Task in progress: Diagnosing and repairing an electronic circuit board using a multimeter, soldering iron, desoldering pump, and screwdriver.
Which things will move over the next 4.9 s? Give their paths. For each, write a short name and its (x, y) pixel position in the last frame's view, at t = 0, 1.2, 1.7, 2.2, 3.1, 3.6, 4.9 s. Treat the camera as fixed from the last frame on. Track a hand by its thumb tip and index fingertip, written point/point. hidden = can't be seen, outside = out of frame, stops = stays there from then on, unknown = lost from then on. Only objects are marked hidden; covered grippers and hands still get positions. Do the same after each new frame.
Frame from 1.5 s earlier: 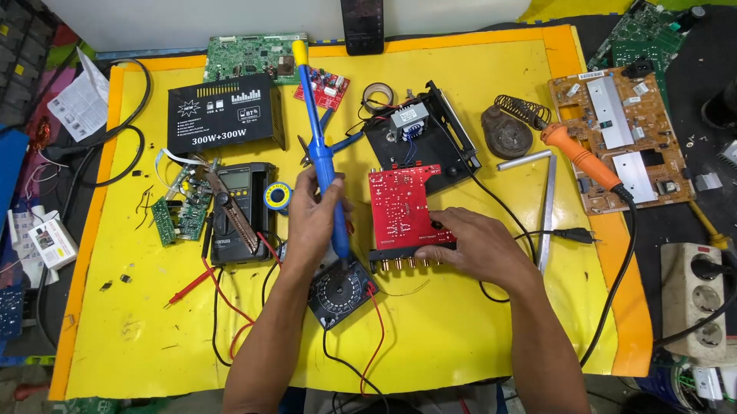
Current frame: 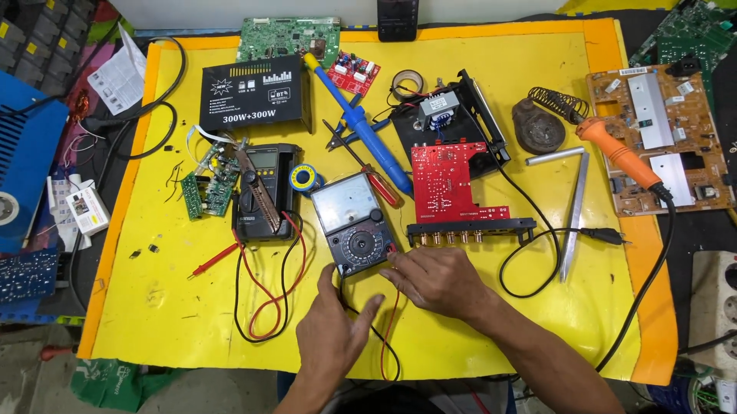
red multimeter probe with lead: hidden hidden hidden hidden (341, 191) (405, 191) (421, 194)
black multimeter probe with lead: hidden hidden hidden hidden (507, 164) (490, 185) (494, 185)
left hand: (380, 296)/(331, 268) (385, 316)/(376, 288) (435, 388)/(444, 374) (355, 365)/(368, 364) (376, 177)/(388, 160) (430, 183)/(429, 172) (437, 185)/(437, 171)

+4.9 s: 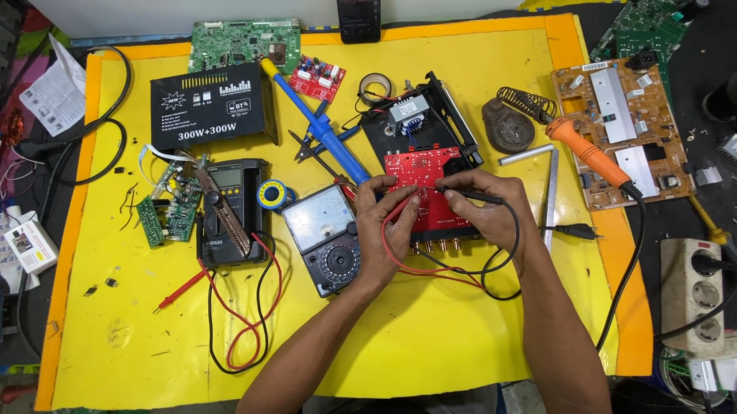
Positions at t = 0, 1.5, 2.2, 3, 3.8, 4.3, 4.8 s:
red multimeter probe with lead: (398, 208) (398, 209) (398, 206) (399, 206) (382, 210) stops
black multimeter probe with lead: (472, 195) (471, 193) (472, 192) (472, 193) (476, 206) (472, 211) (468, 212)
left hand: (415, 198)/(414, 184) (415, 199)/(413, 185) (415, 197)/(414, 183) (416, 197)/(414, 184) (398, 197)/(400, 187) stops

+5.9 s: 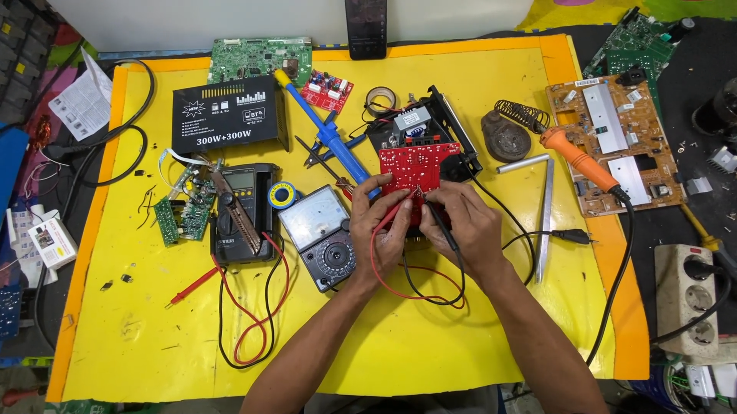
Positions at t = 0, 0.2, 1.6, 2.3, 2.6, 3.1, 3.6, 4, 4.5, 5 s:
red circuit board with black connector panel: (415, 187) (414, 187) (414, 186) (414, 186) (413, 186) (414, 187) (415, 187) (414, 187) (415, 188) (423, 203)
red multimeter probe with lead: (393, 210) (391, 210) (395, 208) (393, 209) (394, 208) (391, 209) (392, 208) (393, 208) (388, 207) (371, 225)
black multimeter probe with lead: (442, 228) (438, 231) (459, 214) (457, 220) (457, 216) (454, 215) (456, 215) (456, 215) (464, 213) (487, 263)
left hand: (407, 201)/(407, 190) (408, 202)/(408, 189) (401, 197)/(403, 186) (401, 198)/(404, 186) (405, 199)/(405, 186) (405, 200)/(405, 186) (406, 200)/(405, 186) (405, 200)/(405, 187) (402, 197)/(402, 186) (396, 217)/(398, 205)
right hand: (423, 203)/(429, 198) (421, 205)/(427, 199) (434, 198)/(436, 187) (433, 200)/(436, 192) (429, 199)/(433, 188) (429, 199)/(432, 188) (432, 199)/(435, 188) (432, 199)/(435, 188) (437, 197)/(438, 187) (459, 247)/(463, 235)

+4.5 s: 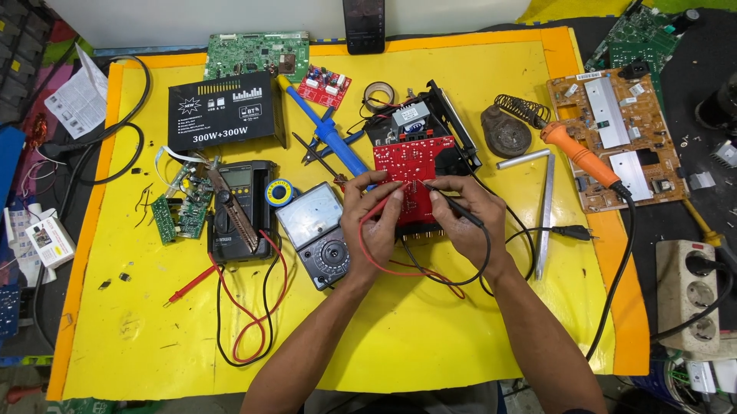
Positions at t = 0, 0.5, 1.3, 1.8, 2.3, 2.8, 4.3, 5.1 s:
blue desoldering pump with yellow cap: (326, 131) (326, 131) (329, 125) (398, 270) (429, 285) (325, 146) (366, 138) (418, 261)
orange soldering iron: (572, 149) (572, 149) (585, 156) (567, 199) (487, 231) (518, 209) (517, 209) (546, 206)
red circuit board with black connector panel: (411, 184) (419, 200) (420, 192) stops
red multimeter probe with lead: (380, 205) (363, 223) (384, 290) stops
black multimeter probe with lead: (459, 209) (483, 259) (442, 299) stops
left hand: (398, 193)/(398, 183) (392, 214)/(394, 202) (350, 135)/(311, 116) (386, 280)/(388, 274) (419, 297)/(430, 268) (347, 170)/(350, 124) (374, 153)/(370, 110) (396, 265)/(410, 254)
right hand: (434, 193)/(434, 183) (456, 243)/(460, 232) (589, 153)/(589, 145) (588, 217)/(571, 182) (500, 243)/(485, 212) (508, 201)/(510, 194) (502, 201)/(506, 199) (564, 225)/(554, 190)

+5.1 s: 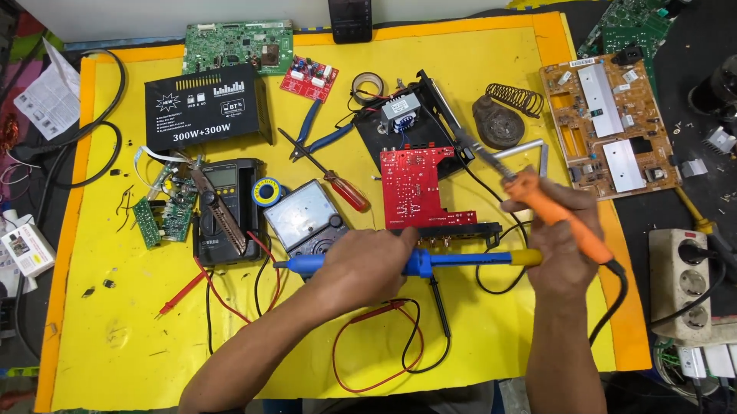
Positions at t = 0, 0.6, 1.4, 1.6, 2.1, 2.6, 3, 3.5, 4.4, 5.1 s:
blue desoldering pump with yellow cap: (412, 263) (378, 209) (351, 143) (349, 144) (348, 143) (345, 141) (345, 141) (349, 146) (420, 279) (325, 136)
orange soldering iron: (545, 207) (546, 208) (512, 212) (512, 212) (510, 211) (512, 203) (511, 201) (512, 202) (543, 221) (520, 217)
left hand: (390, 266)/(404, 254) (395, 239)/(391, 205) (345, 153)/(355, 113) (344, 155)/(354, 114) (342, 156)/(350, 115) (340, 152)/(347, 113) (338, 153)/(347, 114) (352, 164)/(356, 121) (397, 286)/(413, 265) (332, 154)/(347, 121)
right hand: (562, 224)/(551, 188) (542, 197)/(539, 190) (501, 202)/(502, 201) (502, 202)/(500, 201) (497, 201)/(496, 199) (502, 189)/(497, 190) (499, 187)/(498, 187) (498, 190)/(498, 189) (562, 242)/(544, 201) (511, 206)/(510, 204)

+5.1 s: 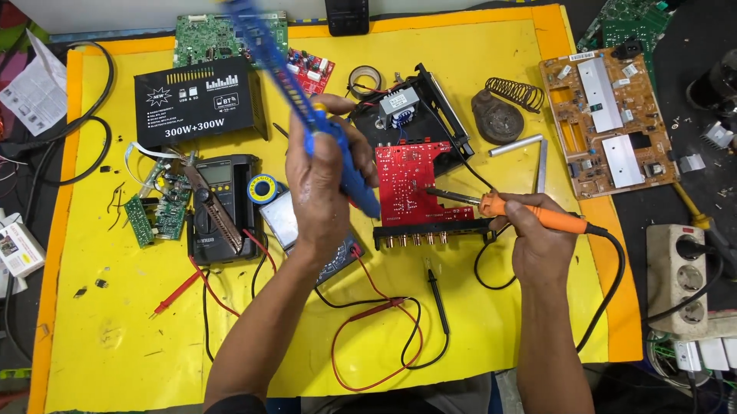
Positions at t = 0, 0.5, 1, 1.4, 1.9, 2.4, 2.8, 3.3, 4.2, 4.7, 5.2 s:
blue desoldering pump with yellow cap: (324, 132) (329, 143) (336, 145) (334, 145) (344, 144) (320, 153) (419, 273) (396, 251) (317, 146) (317, 147) (335, 144)
orange soldering iron: (521, 213) (513, 210) (511, 201) (509, 200) (510, 200) (550, 203) (567, 216) (596, 201) (509, 208) stops
left hand: (332, 151)/(347, 116) (322, 157)/(335, 115) (333, 164)/(342, 119) (332, 163)/(341, 118) (342, 162)/(349, 118) (337, 176)/(324, 121) (394, 278)/(412, 260) (384, 262)/(394, 247) (310, 162)/(324, 121) (313, 161)/(324, 121) (329, 157)/(338, 118)
right hand: (512, 202)/(511, 200) (498, 200)/(499, 195) (494, 195)/(493, 186) (497, 192)/(495, 185) (495, 195)/(492, 183) (551, 194)/(548, 184) (590, 238)/(576, 195) (579, 203)/(588, 180) (493, 198)/(495, 192) stops

